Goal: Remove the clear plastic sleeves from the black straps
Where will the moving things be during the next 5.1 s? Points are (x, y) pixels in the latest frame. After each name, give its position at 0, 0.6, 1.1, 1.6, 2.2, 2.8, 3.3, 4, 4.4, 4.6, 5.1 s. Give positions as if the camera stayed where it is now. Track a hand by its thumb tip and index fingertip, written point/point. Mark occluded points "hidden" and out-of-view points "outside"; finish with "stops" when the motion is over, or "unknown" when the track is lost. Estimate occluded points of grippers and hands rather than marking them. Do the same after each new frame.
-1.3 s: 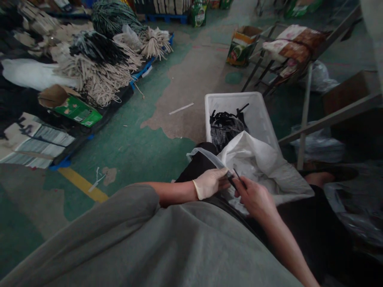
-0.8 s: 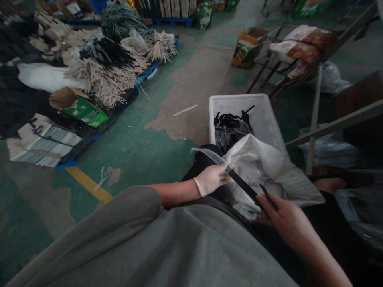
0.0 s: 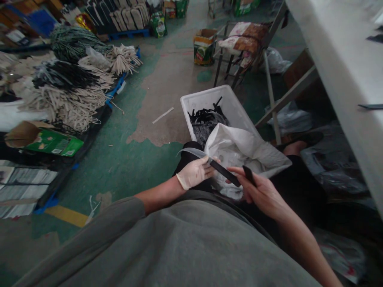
black strap: (220, 169) (220, 163) (218, 182) (211, 198) (261, 184) (252, 121) hidden hidden hidden hidden hidden
clear plastic sleeve: (196, 152) (206, 152) (216, 181) (212, 199) (246, 193) hidden hidden hidden hidden hidden hidden
black strap: (250, 176) (240, 178) (299, 198) (292, 156) (365, 178) (373, 127) (306, 206) (289, 181) (249, 167) (254, 176) (241, 193)
clear plastic sleeve: hidden hidden hidden hidden hidden hidden hidden (252, 141) (245, 155) (244, 161) (238, 162)
left hand: (208, 157)/(214, 159) (222, 161)/(229, 165) (182, 146)/(191, 148) (228, 165)/(230, 169) (252, 196)/(248, 203) unknown
right hand: (232, 177)/(224, 170) (236, 175)/(225, 169) (264, 189)/(253, 197) (276, 155)/(262, 158) (321, 167)/(300, 166) (356, 125)/(351, 123) (300, 192)/(289, 189) (280, 175)/(267, 183) (235, 167)/(233, 172) (239, 176)/(232, 180) (237, 197)/(233, 204)

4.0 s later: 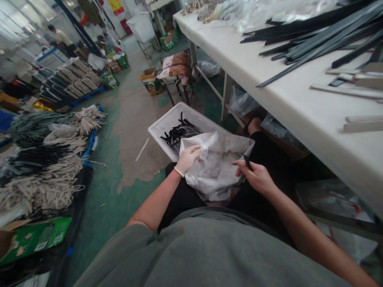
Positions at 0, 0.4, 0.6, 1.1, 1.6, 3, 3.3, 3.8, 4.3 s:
black strap: (248, 163) (213, 168) (220, 175) (220, 195) (222, 194) (225, 147) (240, 176) (226, 182) (222, 180)
clear plastic sleeve: (207, 144) (207, 159) (209, 164) (208, 166) (214, 175) (216, 174) (205, 163) (208, 160) (214, 162)
left hand: (202, 149)/(203, 148) (207, 148)/(204, 140) (206, 148)/(205, 142) (200, 139)/(198, 135) (200, 154)/(210, 161) (222, 195)/(224, 196) (213, 168)/(210, 172) (218, 164)/(215, 168) (219, 170)/(223, 176)
right hand: (238, 163)/(237, 173) (202, 175)/(206, 179) (207, 182)/(208, 186) (216, 202)/(219, 209) (226, 195)/(227, 197) (216, 148)/(215, 153) (229, 178)/(226, 189) (216, 187)/(217, 202) (212, 184)/(212, 199)

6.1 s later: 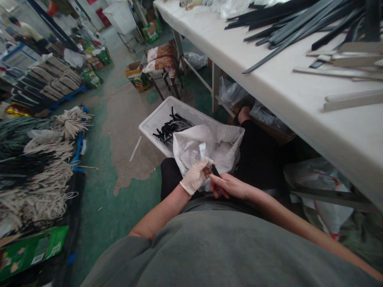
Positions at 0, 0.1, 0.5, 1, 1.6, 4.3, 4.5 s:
black strap: (216, 171) (215, 173) (215, 173) (216, 173) (171, 168) (183, 203) (182, 212)
clear plastic sleeve: (203, 153) (203, 153) (203, 153) (206, 155) (151, 164) (180, 202) (180, 213)
left hand: (207, 159)/(208, 162) (207, 161)/(210, 163) (207, 161)/(212, 162) (215, 167)/(214, 169) (163, 168)/(166, 165) (132, 168)/(134, 162) (159, 156)/(168, 152)
right hand: (208, 176)/(212, 193) (208, 177)/(212, 195) (209, 178)/(213, 197) (209, 176)/(214, 195) (180, 171)/(188, 180) (218, 185)/(221, 190) (199, 161)/(198, 165)

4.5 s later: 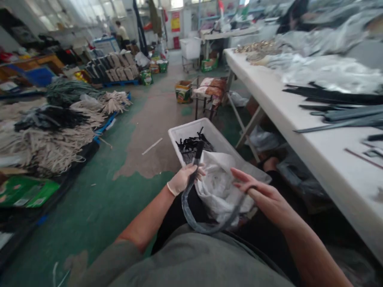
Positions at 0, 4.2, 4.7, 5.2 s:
bundle of black straps: hidden (259, 200) (284, 198) (278, 194)
left hand: (196, 165)/(202, 165) (282, 211)/(286, 217) (241, 179)/(243, 186) (239, 199)/(232, 199)
right hand: (245, 188)/(239, 191) (251, 220)/(250, 220) (271, 197)/(258, 195) (266, 188)/(257, 191)

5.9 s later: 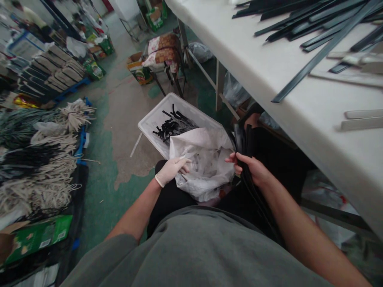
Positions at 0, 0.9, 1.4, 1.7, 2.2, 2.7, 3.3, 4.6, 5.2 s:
bundle of black straps: (243, 151) (214, 155) (219, 150) (217, 151) (215, 153) (215, 151) (216, 170) (179, 179) (172, 176)
clear plastic sleeve: (189, 165) (213, 183) (208, 177) (208, 177) (209, 188) (206, 185) (124, 168) (151, 177) (144, 186)
black strap: hidden hidden hidden hidden hidden hidden (194, 162) (169, 177) (169, 191)
right hand: (233, 154)/(228, 158) (207, 168)/(207, 166) (209, 166)/(209, 162) (208, 166)/(208, 162) (208, 167)/(207, 163) (209, 164)/(209, 162) (206, 182)/(212, 197) (177, 193)/(188, 201) (171, 190)/(182, 189)

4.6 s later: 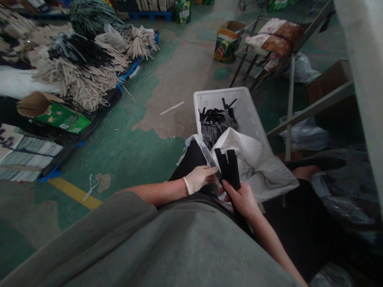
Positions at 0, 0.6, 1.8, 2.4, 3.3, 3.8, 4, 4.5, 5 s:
bundle of black straps: (231, 171) (225, 164) (230, 173) (281, 210) (309, 175) (379, 208) outside (354, 205) (329, 226)
clear plastic sleeve: (203, 150) (193, 152) (191, 152) (216, 178) (216, 202) (218, 194) (230, 148) hidden hidden
black strap: (220, 163) (213, 173) (216, 175) (218, 181) (217, 202) (249, 195) (250, 152) hidden hidden
left hand: (219, 165)/(217, 169) (212, 167)/(209, 170) (213, 165)/(209, 167) (177, 136)/(186, 137) (246, 185)/(248, 189) (225, 197)/(219, 196) (245, 130)/(238, 137) (255, 145)/(246, 149) (239, 162)/(236, 164)
right hand: (224, 182)/(224, 194) (218, 175)/(223, 181) (223, 185)/(225, 193) (255, 216)/(251, 214) (282, 181)/(269, 180) (332, 202)/(322, 207) (363, 174)/(352, 173) (331, 199)/(318, 195) (315, 221)/(302, 224)

